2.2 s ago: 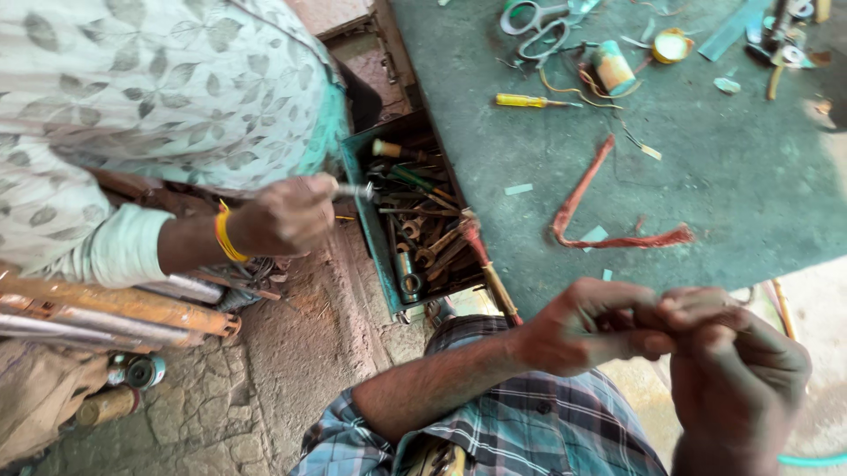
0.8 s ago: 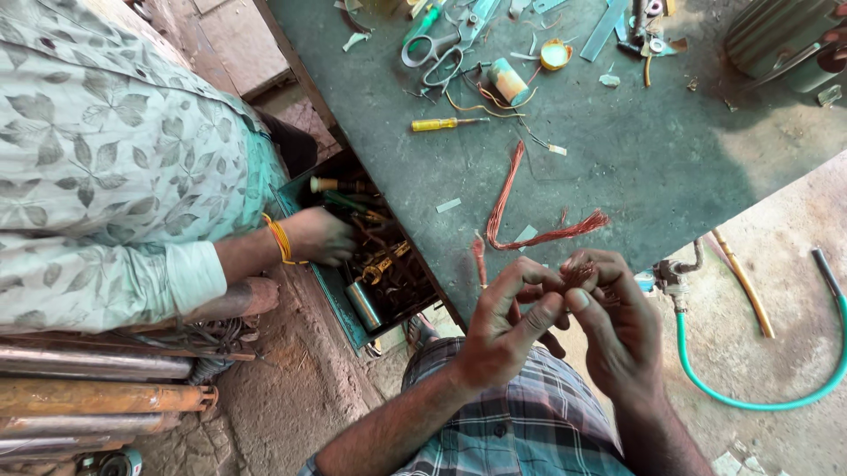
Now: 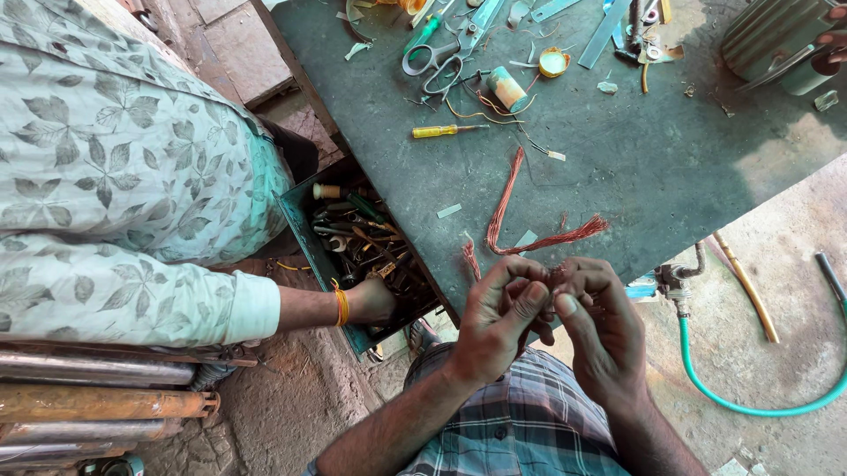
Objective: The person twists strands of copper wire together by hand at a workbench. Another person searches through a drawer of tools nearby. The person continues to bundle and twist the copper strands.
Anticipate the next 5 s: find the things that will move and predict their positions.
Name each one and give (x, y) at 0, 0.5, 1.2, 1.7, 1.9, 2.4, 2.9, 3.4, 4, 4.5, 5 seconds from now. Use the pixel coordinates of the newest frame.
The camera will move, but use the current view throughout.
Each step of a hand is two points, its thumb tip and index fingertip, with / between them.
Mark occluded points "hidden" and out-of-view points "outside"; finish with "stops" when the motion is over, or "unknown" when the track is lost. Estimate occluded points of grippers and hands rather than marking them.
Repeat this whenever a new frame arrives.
copper wire bundle with frayed ends: (553, 286) (558, 296) (572, 306) (567, 302) (566, 304) (547, 307) (532, 299) (546, 301) (540, 301) (534, 298) (541, 304)
left hand: (537, 291)/(545, 286) (539, 288)/(547, 287) (569, 300)/(568, 294) (552, 280)/(564, 288) (550, 279)/(559, 290) (542, 286)/(548, 278) (524, 276)/(522, 262) (533, 280)/(526, 271) (522, 272)/(517, 265) (518, 272)/(514, 262) (539, 292)/(529, 285)
right hand: (567, 305)/(562, 292) (568, 302)/(576, 301) (579, 294)/(584, 295) (582, 311)/(588, 308) (591, 309)/(592, 311) (585, 320)/(578, 318) (560, 320)/(559, 267) (567, 288)/(559, 287) (565, 316)/(569, 270) (548, 312)/(572, 274) (547, 295)/(552, 293)

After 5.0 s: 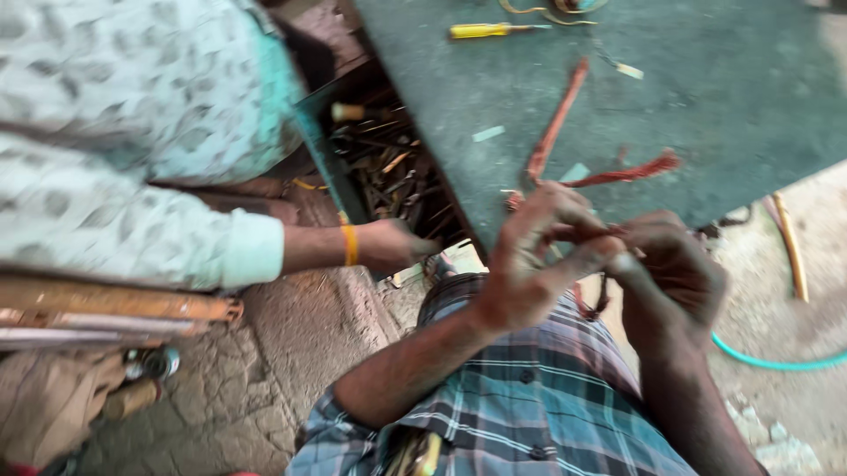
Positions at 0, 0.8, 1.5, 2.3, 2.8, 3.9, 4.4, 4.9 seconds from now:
copper wire bundle with frayed ends: (606, 264) (625, 265) (616, 274) (583, 267) (590, 277) (641, 251) (614, 251) (619, 241)
left hand: (611, 252)/(596, 241) (626, 269)/(611, 254) (617, 270)/(615, 251) (575, 232)/(585, 212) (565, 236)/(569, 239) (623, 271)/(625, 232) (607, 260)/(604, 257) (615, 261)/(611, 236)
right hand: (613, 253)/(618, 251) (661, 258)/(659, 261) (652, 261)/(651, 257) (619, 266)/(620, 236) (632, 250)/(624, 243) (665, 259)/(672, 252) (650, 241)/(656, 229) (663, 237)/(656, 192)

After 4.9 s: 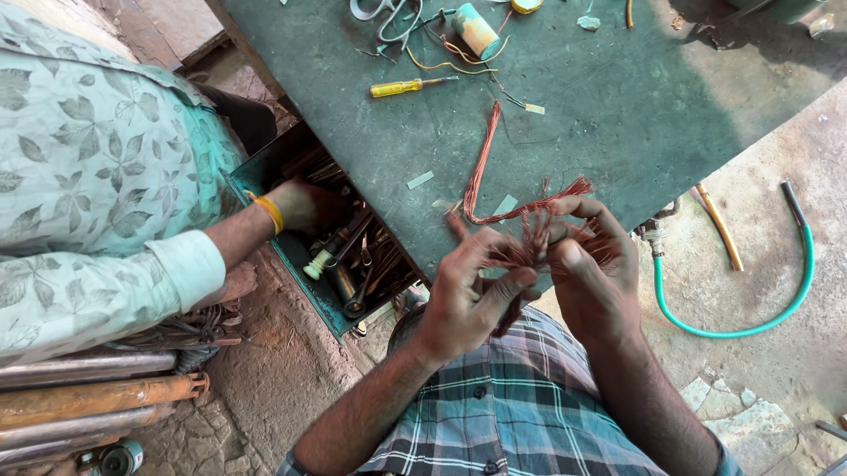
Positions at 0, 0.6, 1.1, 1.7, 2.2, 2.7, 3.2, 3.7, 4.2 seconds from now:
copper wire bundle with frayed ends: (532, 257) (523, 246) (536, 252) (508, 252) (502, 255) (486, 249) (500, 255) stops
left hand: (531, 275)/(526, 253) (516, 262)/(514, 236) (531, 270)/(518, 262) (514, 260)/(517, 248) (516, 260)/(511, 252) (491, 251)/(496, 240) (503, 261)/(509, 241) (487, 249)/(494, 239) (499, 259)/(507, 238)
right hand: (565, 248)/(555, 207) (540, 258)/(541, 231) (561, 248)/(555, 243) (562, 259)/(550, 228) (561, 242)/(556, 249) (538, 265)/(538, 258) (533, 250)/(528, 239) (540, 264)/(539, 259) (529, 250)/(523, 226)

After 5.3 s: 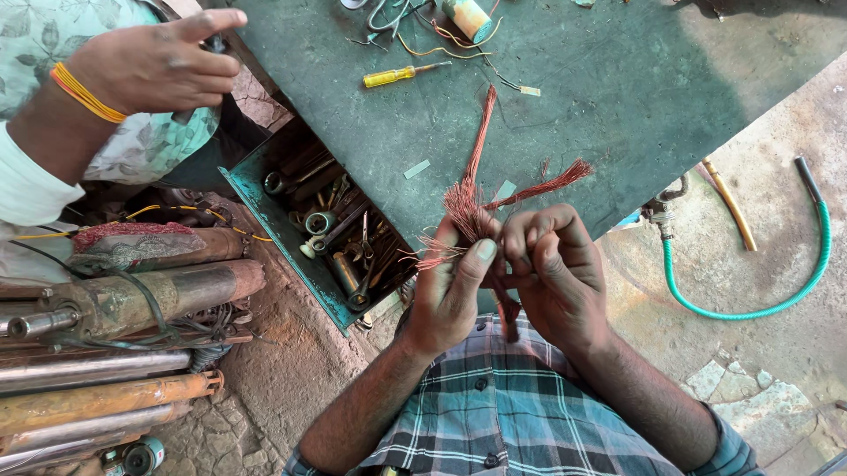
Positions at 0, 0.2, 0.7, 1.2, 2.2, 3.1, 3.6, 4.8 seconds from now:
left hand: (485, 245)/(496, 238) (488, 247)/(498, 242) (490, 252)/(497, 241) (499, 255)/(504, 244) (463, 245)/(472, 226) (466, 241)/(478, 227) (465, 239)/(479, 227) (459, 237)/(472, 222)
right hand: (556, 243)/(536, 241) (539, 235)/(522, 221) (526, 235)/(521, 229) (537, 228)/(536, 221) (539, 228)/(532, 222) (524, 249)/(513, 222) (519, 241)/(514, 228) (520, 240)/(519, 222)

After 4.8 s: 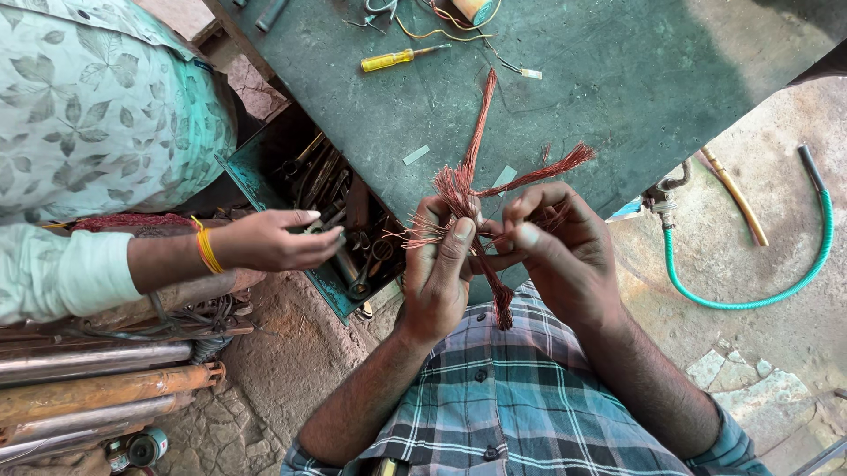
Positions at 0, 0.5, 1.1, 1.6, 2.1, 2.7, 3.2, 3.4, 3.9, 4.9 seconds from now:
copper wire bundle with frayed ends: (476, 243) (484, 242) (480, 243) (478, 243) (474, 246) (482, 249) (482, 254) (495, 251) (493, 245) (497, 251)
left hand: (461, 227)/(474, 211) (473, 230)/(481, 220) (462, 227)/(473, 216) (463, 226)/(475, 224) (458, 234)/(471, 223) (467, 238)/(479, 232) (472, 238)/(482, 226) (481, 237)/(490, 229) (487, 238)/(494, 230) (490, 235)/(492, 231)
right hand: (523, 229)/(521, 211) (513, 227)/(509, 227) (532, 224)/(524, 219) (536, 222)/(528, 215) (531, 229)/(524, 224) (583, 282)/(525, 245) (549, 334)/(524, 241) (528, 261)/(532, 241) (553, 273)/(549, 233) (563, 240)/(540, 250)

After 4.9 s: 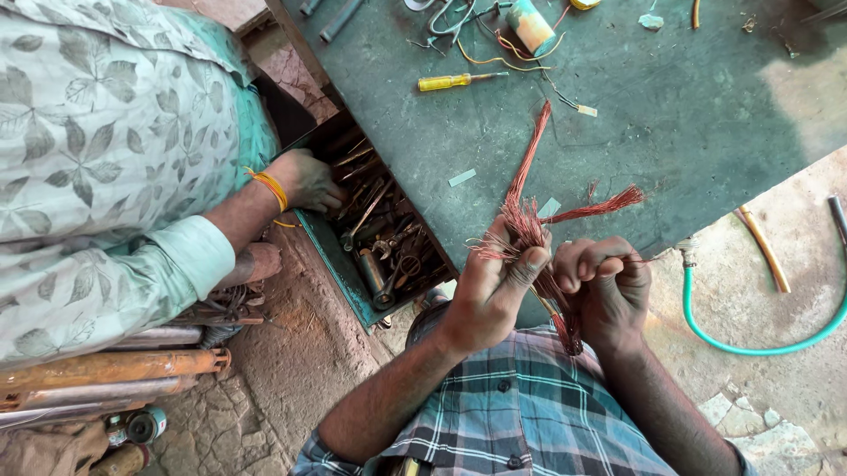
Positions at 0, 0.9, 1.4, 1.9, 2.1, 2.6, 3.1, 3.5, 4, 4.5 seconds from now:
copper wire bundle with frayed ends: (543, 271) (539, 264) (541, 268) (549, 279) (547, 274) (545, 271) (544, 281) (543, 284) (545, 288) (551, 281)
left hand: (540, 254)/(540, 251) (535, 253)/(540, 247) (540, 260)/(545, 253) (545, 262)/(547, 256) (543, 259)/(547, 255) (537, 254)/(541, 250) (544, 264)/(530, 257) (540, 266)/(529, 254) (537, 268)/(525, 255) (560, 285)/(550, 276)
right hand: (612, 268)/(584, 275) (548, 297)/(581, 275) (572, 282)/(579, 257) (555, 280)/(550, 271) (566, 272)/(565, 274) (578, 263)/(574, 262) (573, 271)/(566, 266) (573, 270)/(568, 262) (592, 273)/(585, 273) (601, 270)/(590, 276)

